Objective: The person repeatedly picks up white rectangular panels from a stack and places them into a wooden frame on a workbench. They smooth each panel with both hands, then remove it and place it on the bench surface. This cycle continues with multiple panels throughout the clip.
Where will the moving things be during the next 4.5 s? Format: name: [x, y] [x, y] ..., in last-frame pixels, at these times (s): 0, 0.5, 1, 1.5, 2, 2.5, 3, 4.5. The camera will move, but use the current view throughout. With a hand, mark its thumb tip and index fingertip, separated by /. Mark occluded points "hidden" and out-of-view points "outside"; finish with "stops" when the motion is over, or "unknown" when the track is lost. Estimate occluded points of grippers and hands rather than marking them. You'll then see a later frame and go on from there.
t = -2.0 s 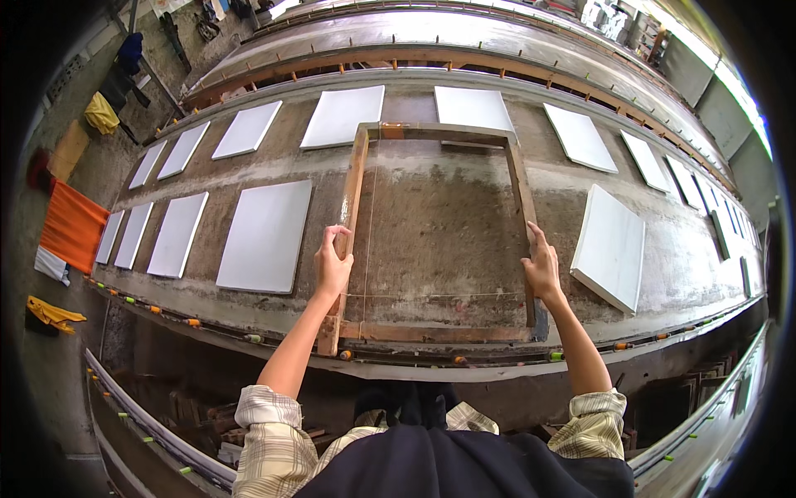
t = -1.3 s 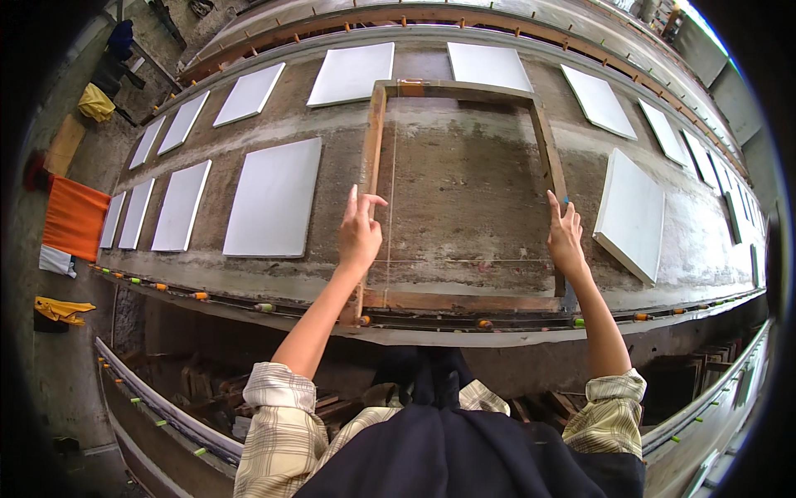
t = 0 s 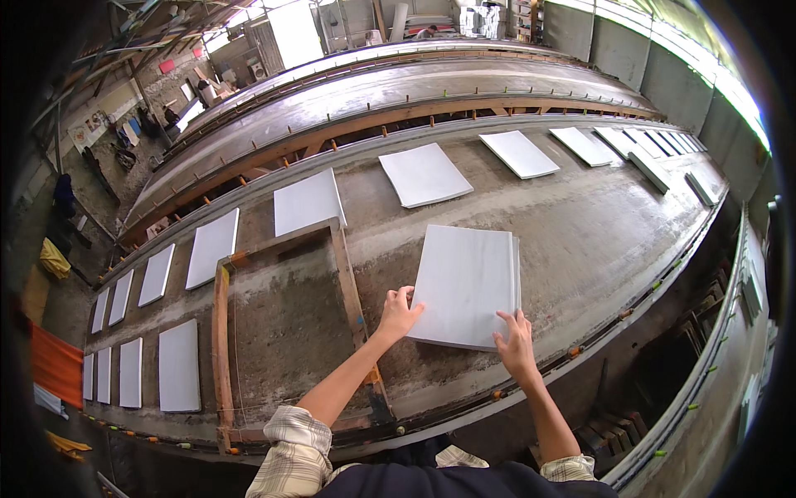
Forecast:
white rectangular panel: [464, 285] [445, 262] [292, 310] [278, 338] [292, 343] [287, 343] [281, 345] [274, 349]
left hand: [426, 306]/[409, 290] [400, 282]/[384, 264] [259, 338]/[254, 314] [243, 357]/[241, 350] [257, 362]/[254, 362] [257, 363]/[254, 362] [256, 365]/[253, 364] [290, 354]/[267, 327]
right hand: [496, 337]/[502, 313] [491, 315]/[504, 286] [339, 301]/[355, 268] [322, 321]/[331, 303] [336, 326]/[342, 307] [329, 324]/[336, 306] [327, 323]/[331, 306] [294, 340]/[291, 315]

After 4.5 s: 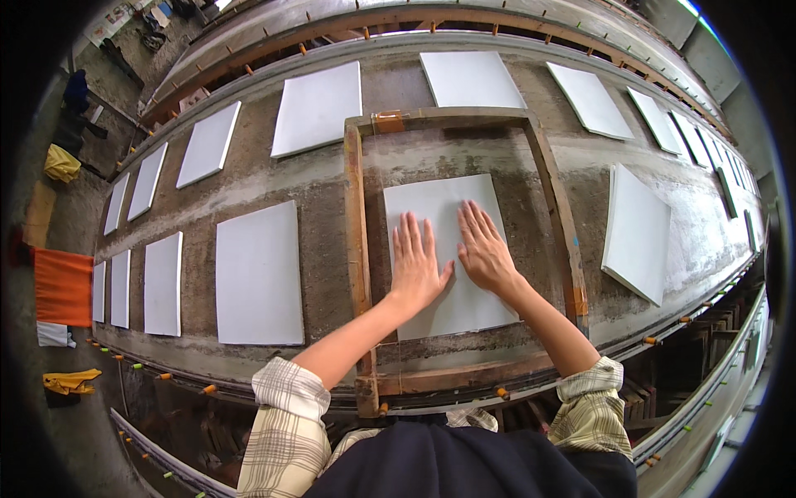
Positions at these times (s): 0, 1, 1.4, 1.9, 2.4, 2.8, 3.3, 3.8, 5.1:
wooden frame with guide strings: [463, 247] [463, 247] [463, 247] [463, 247] [463, 247] [463, 247] [485, 231] [661, 211] [692, 232]
left hand: [452, 261]/[423, 221] [458, 290]/[422, 246] [472, 305]/[437, 253] [452, 232]/[406, 193] [447, 224]/[411, 188] [385, 269]/[360, 231] [378, 256]/[366, 221] [614, 198]/[624, 164] [665, 214]/[673, 201]
right hand: [464, 244]/[465, 211] [479, 270]/[492, 234] [467, 286]/[478, 249] [464, 234]/[479, 198] [466, 221]/[477, 190] [553, 255]/[566, 219] [582, 250]/[600, 214] [692, 250]/[708, 234] [713, 259]/[715, 253]

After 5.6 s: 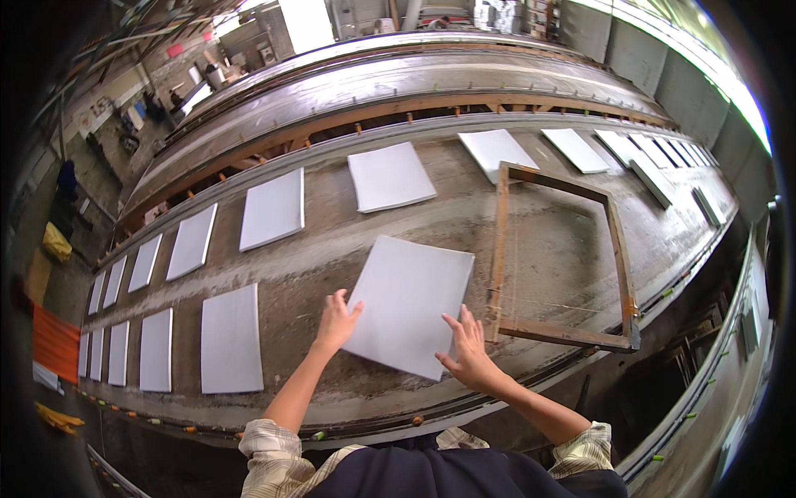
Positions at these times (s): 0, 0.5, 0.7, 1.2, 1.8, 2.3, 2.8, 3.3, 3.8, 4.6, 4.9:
wooden frame with guide strings: [560, 255] [560, 255] [560, 255] [560, 255] [560, 255] [560, 255] [562, 260] [556, 255] [547, 240] [343, 292] [353, 298]
white rectangular panel: [408, 305] [413, 294] [386, 285] [209, 298] [210, 308] stops
stack of white panels: [408, 308] [414, 296] [388, 287] [211, 301] [214, 310] stops
left hand: [363, 304]/[343, 292] [386, 295]/[376, 299] [346, 289]/[349, 287] [185, 332]/[182, 316] [226, 349]/[210, 323] [444, 362]/[431, 331] [493, 304]/[468, 284] [494, 302]/[470, 277] [468, 302]/[449, 276] [290, 389]/[267, 380] [299, 392]/[279, 386]
right hand: [439, 355]/[446, 315] [440, 340]/[461, 309] [423, 326]/[462, 291] [247, 293]/[272, 269] [272, 351]/[268, 322] [591, 358]/[596, 340] [617, 302]/[632, 283] [618, 291]/[627, 269] [623, 267]/[636, 238] [457, 286]/[455, 259] [466, 300]/[466, 275]

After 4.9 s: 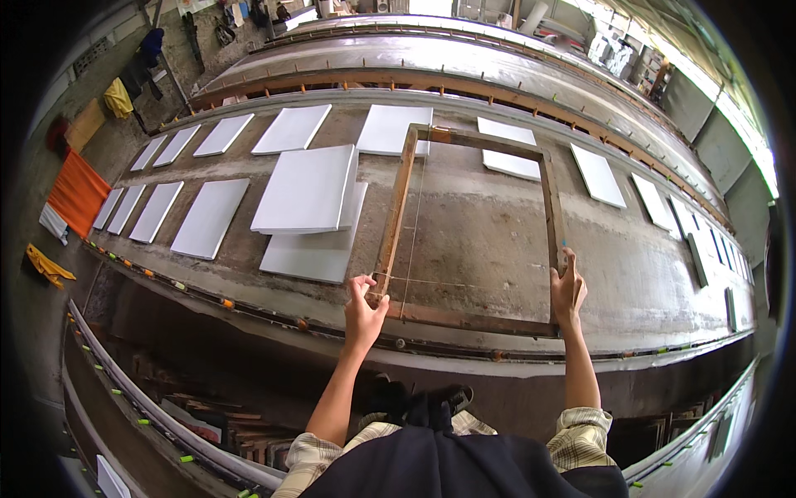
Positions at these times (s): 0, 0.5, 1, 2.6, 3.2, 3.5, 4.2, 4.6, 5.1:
wooden frame with guide strings: [473, 228] [479, 245] stops
white rectangular panel: [302, 189] [302, 189] [302, 189] [332, 155] [494, 238] [475, 248] stops
left hand: [386, 295]/[370, 282] [394, 311]/[377, 302] [397, 305]/[382, 291] [290, 218]/[283, 195] [411, 260]/[412, 241] [418, 264]/[414, 255] [423, 264]/[421, 261] stops
right hand: [556, 272]/[567, 249] [557, 283]/[569, 262] [557, 291]/[566, 274] [392, 189]/[410, 167] [535, 237]/[546, 223] [511, 243]/[521, 228] [511, 251]/[524, 237] [507, 256]/[521, 241] [505, 258]/[521, 243]

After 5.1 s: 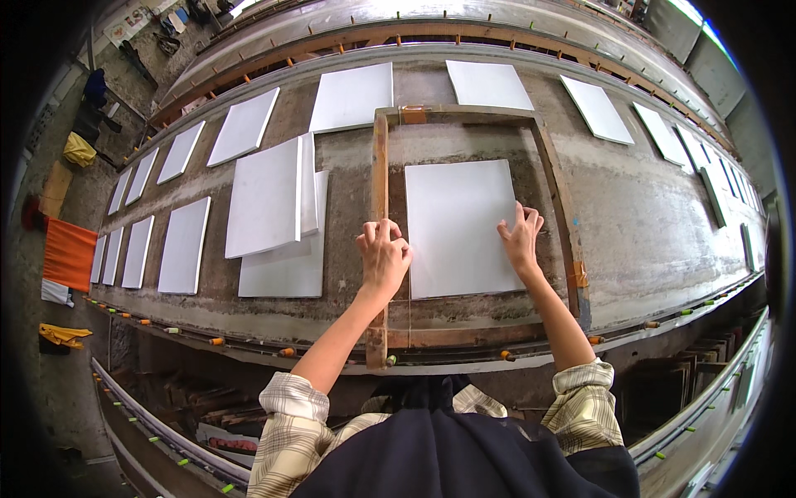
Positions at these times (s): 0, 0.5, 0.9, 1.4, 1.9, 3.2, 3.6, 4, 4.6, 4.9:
wooden frame with guide strings: [473, 227] [473, 227] [473, 227] [473, 227] [473, 227] [527, 179] [604, 205] [602, 214] [603, 225] [603, 227]
left hand: [406, 251]/[403, 251] [435, 276]/[409, 253] [461, 246]/[439, 208] [461, 188]/[442, 160] [467, 260]/[434, 219] [444, 209]/[453, 196] [545, 228]/[551, 222] [549, 244]/[554, 242] [550, 252]/[555, 253] [549, 255]/[556, 252]
right hand: [503, 224]/[519, 203] [498, 229]/[510, 204] [475, 238]/[472, 208] [465, 176]/[463, 154] [484, 237]/[497, 205] [605, 202]/[615, 193] [653, 216]/[660, 207] [648, 222]/[655, 211] [649, 230]/[656, 218] [650, 233]/[660, 219]

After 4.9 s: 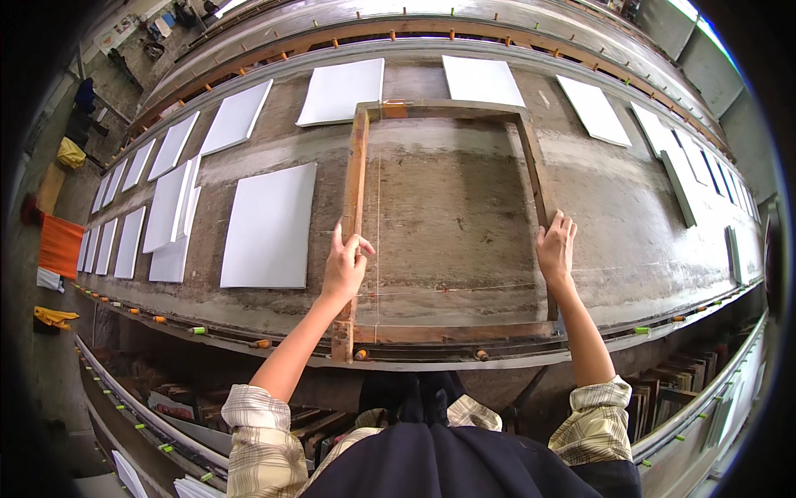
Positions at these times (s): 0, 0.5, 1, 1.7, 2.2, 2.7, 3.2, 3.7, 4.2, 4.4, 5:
white rectangular panel: [168, 205] [168, 205] [168, 205] [166, 201] [319, 131] [456, 193] [438, 220] stops
left hand: [360, 254]/[365, 250] [269, 229]/[266, 214] [155, 249]/[147, 245] [148, 233]/[138, 227] [265, 232]/[242, 181] [371, 252]/[372, 235] [380, 251]/[377, 250] [383, 256]/[379, 252] [383, 253]/[379, 252] [382, 253]/[379, 254] [424, 260]/[399, 220]
right hand: [544, 230]/[562, 211] [388, 178]/[392, 137] [200, 210]/[201, 203] [191, 209]/[204, 178] [353, 137]/[375, 113] [500, 200]/[504, 183] [480, 224]/[489, 206] [476, 227]/[490, 209] [477, 230]/[491, 212] [475, 231]/[491, 211] [447, 253]/[457, 220]

